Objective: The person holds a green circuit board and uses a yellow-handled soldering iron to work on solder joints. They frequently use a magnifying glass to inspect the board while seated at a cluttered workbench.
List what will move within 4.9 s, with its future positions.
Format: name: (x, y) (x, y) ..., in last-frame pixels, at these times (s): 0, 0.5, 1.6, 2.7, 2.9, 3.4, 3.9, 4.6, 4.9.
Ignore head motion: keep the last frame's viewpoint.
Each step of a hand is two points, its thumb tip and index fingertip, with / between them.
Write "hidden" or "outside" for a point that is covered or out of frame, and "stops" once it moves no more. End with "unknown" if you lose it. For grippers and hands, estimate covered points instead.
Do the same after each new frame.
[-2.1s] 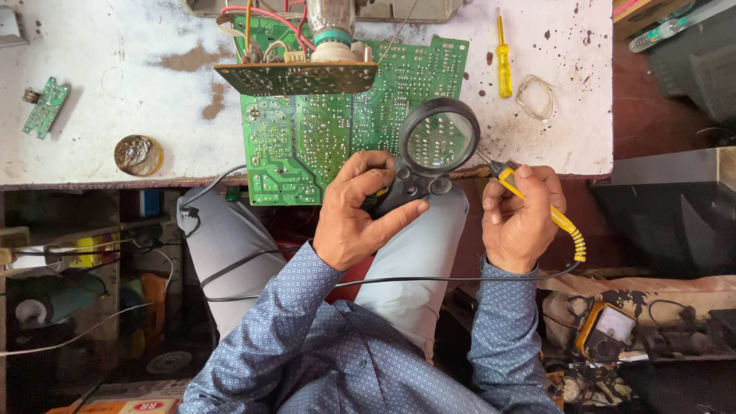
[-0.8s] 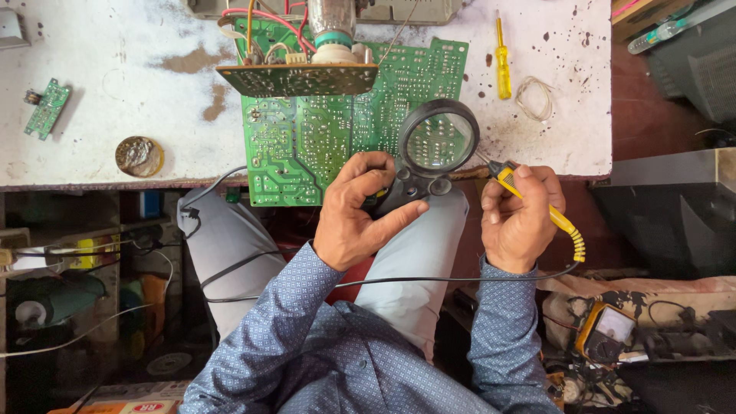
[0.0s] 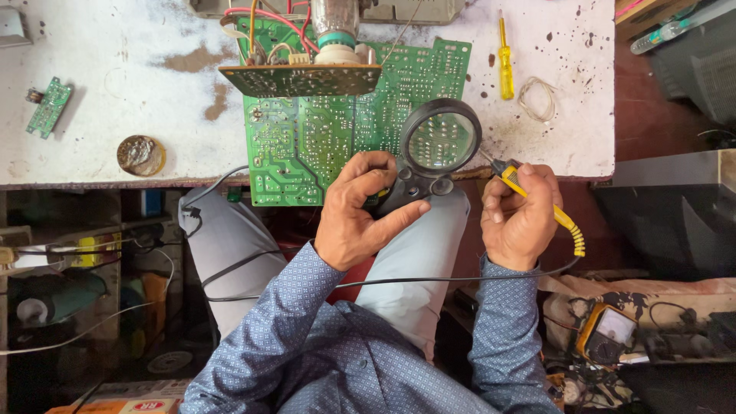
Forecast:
yellow-handled soldering iron: (519, 183) (520, 186) (514, 191) (515, 191) (514, 191) (515, 190) (514, 189) (559, 197) (553, 194)
right hand: (531, 169)/(523, 177) (534, 172)/(524, 180) (525, 177)/(518, 184) (525, 177)/(517, 185) (526, 178)/(516, 183) (528, 177)/(519, 184) (527, 177)/(518, 184) (578, 190)/(569, 198) (568, 181)/(559, 193)

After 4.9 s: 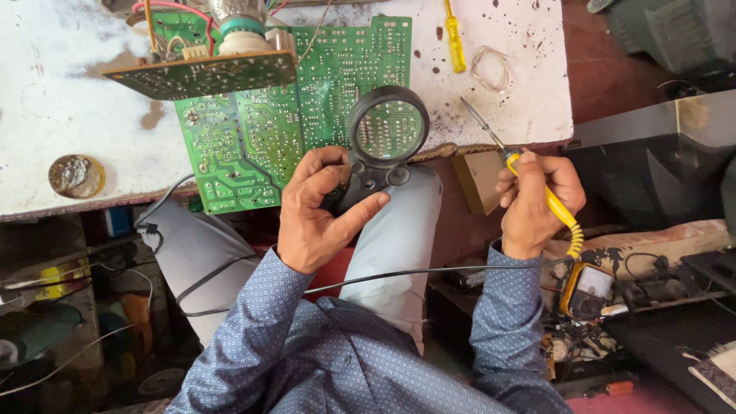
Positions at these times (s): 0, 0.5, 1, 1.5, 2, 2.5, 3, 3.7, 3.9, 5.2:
black magnifying glass: (378, 147) (379, 147) (379, 147) (382, 148) (384, 149) (384, 149) (383, 149) (384, 149) (384, 150) (383, 182)
yellow-handled soldering iron: (519, 168) (516, 161) (516, 163) (487, 171) (482, 168) (480, 167) (484, 166) (481, 165) (481, 166) (473, 205)
left hand: (383, 202)/(354, 177) (384, 201)/(353, 176) (386, 202)/(353, 177) (383, 204)/(354, 179) (383, 205)/(354, 180) (384, 205)/(353, 180) (382, 205)/(353, 180) (384, 205)/(353, 180) (383, 206)/(354, 179) (388, 230)/(358, 200)
right hand: (531, 153)/(524, 166) (527, 147)/(520, 161) (528, 148)/(521, 160) (500, 158)/(492, 163) (491, 154)/(484, 161) (490, 152)/(484, 162) (494, 152)/(488, 165) (491, 151)/(486, 165) (492, 150)/(487, 164) (485, 193)/(477, 201)

